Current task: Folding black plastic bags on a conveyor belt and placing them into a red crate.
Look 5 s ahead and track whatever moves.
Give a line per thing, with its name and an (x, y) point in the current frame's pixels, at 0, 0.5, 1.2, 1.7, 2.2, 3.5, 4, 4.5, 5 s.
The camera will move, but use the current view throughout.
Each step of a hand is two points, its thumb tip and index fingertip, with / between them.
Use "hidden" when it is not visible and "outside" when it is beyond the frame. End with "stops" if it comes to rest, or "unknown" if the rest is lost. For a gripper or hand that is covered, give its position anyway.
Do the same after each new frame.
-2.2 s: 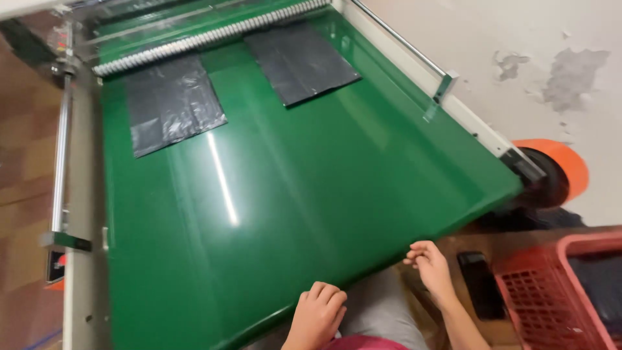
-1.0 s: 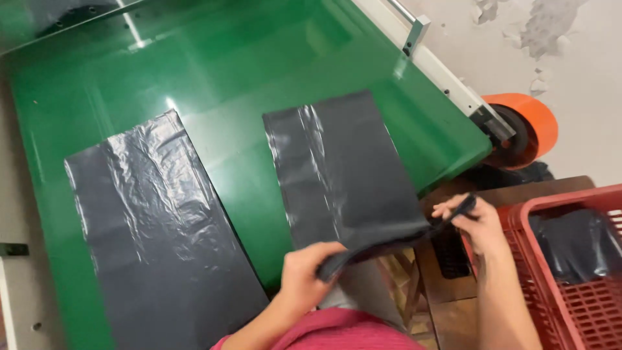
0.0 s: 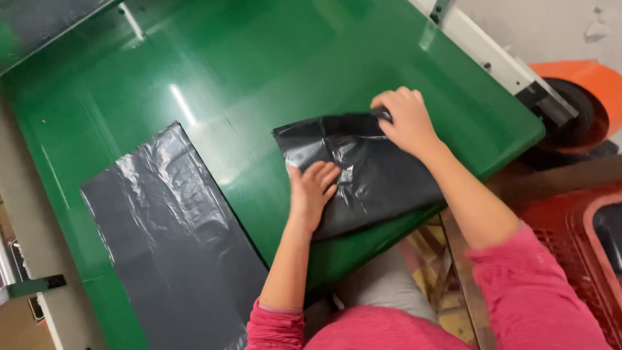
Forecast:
black plastic bag: (360, 173) (370, 193) (391, 195) (381, 195) (372, 197) (367, 227) stops
black plastic bag: (175, 243) (175, 243) (175, 243) (175, 243) (175, 243) (215, 254) (215, 256) (210, 284) (249, 277)
left hand: (290, 167)/(321, 160) (310, 190)/(292, 175) (343, 252)/(338, 239) (344, 186)/(337, 194) (338, 213)/(326, 203) (135, 247)/(129, 244) (152, 267)/(175, 255) (166, 339)/(142, 324) (223, 285)/(235, 290)
right hand: (385, 125)/(381, 114) (423, 208)/(421, 203) (373, 239)/(369, 208) (397, 211)/(383, 206) (350, 214)/(342, 195) (221, 191)/(217, 180) (210, 205)/(206, 197) (266, 269)/(257, 267) (261, 319)/(251, 313)

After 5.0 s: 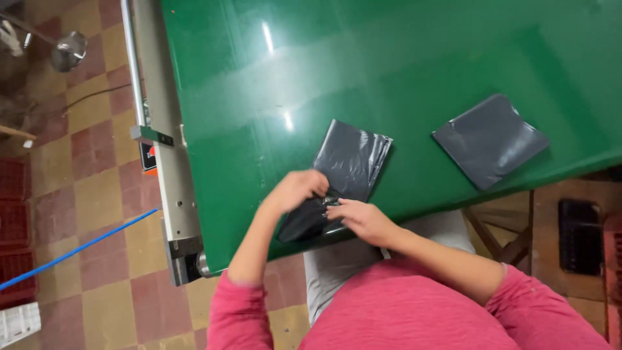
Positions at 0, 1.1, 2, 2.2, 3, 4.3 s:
black plastic bag: (491, 141) (522, 113) outside outside outside hidden
black plastic bag: (338, 180) (510, 114) outside outside outside hidden
black plastic bag: hidden hidden hidden hidden outside (531, 76)
left hand: (316, 178)/(323, 188) (487, 91)/(472, 83) outside (575, 176)/(605, 153) (481, 186)/(483, 168) (517, 186)/(530, 174)
right hand: (343, 217)/(335, 210) (523, 126)/(582, 108) outside outside outside (574, 193)/(581, 168)

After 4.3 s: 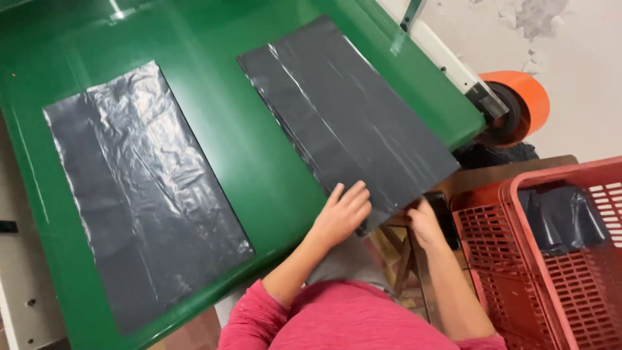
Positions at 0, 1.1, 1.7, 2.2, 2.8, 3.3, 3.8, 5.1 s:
black plastic bag: (347, 124) (329, 145) (332, 154) (330, 166) (345, 180) (341, 184) (360, 184) (360, 184)
black plastic bag: (148, 194) (148, 194) (148, 194) (148, 194) (148, 194) (148, 194) (163, 211) (230, 207)
left hand: (358, 216)/(365, 204) (289, 115)/(268, 101) (272, 155)/(262, 149) (316, 194)/(294, 155) (313, 159)/(321, 177) (328, 169)/(315, 169) (201, 311)/(162, 274) (130, 199)/(126, 196)
right hand: (408, 210)/(409, 189) (345, 95)/(343, 83) (382, 163)/(381, 155) (345, 162)/(353, 132) (356, 203)/(349, 197) (351, 183)/(355, 173) (265, 267)/(257, 218) (224, 143)/(226, 142)

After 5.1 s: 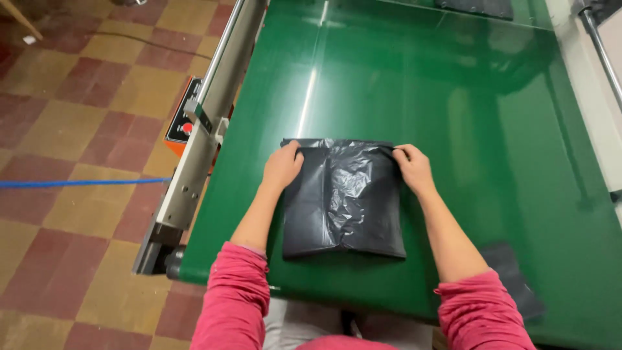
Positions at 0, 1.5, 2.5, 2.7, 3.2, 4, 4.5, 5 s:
black plastic bag: (510, 280) (510, 280) (510, 280) (510, 280) (510, 280) (510, 280) (522, 280) (567, 346)
black plastic bag: (344, 199) (344, 174) (338, 205) (347, 206) (376, 215) (405, 231) (486, 322) (539, 338)
left hand: (300, 153)/(298, 148) (299, 237)/(297, 222) (279, 189)/(305, 184) (312, 226)/(294, 202) (360, 254)/(350, 249) (408, 215)/(409, 202) (473, 292)/(498, 275) (557, 318)/(574, 303)
right hand: (398, 150)/(397, 149) (410, 222)/(409, 216) (384, 191)/(382, 183) (397, 219)/(395, 215) (366, 266)/(362, 247) (532, 308)/(521, 307) (535, 305)/(551, 298) outside/(604, 346)

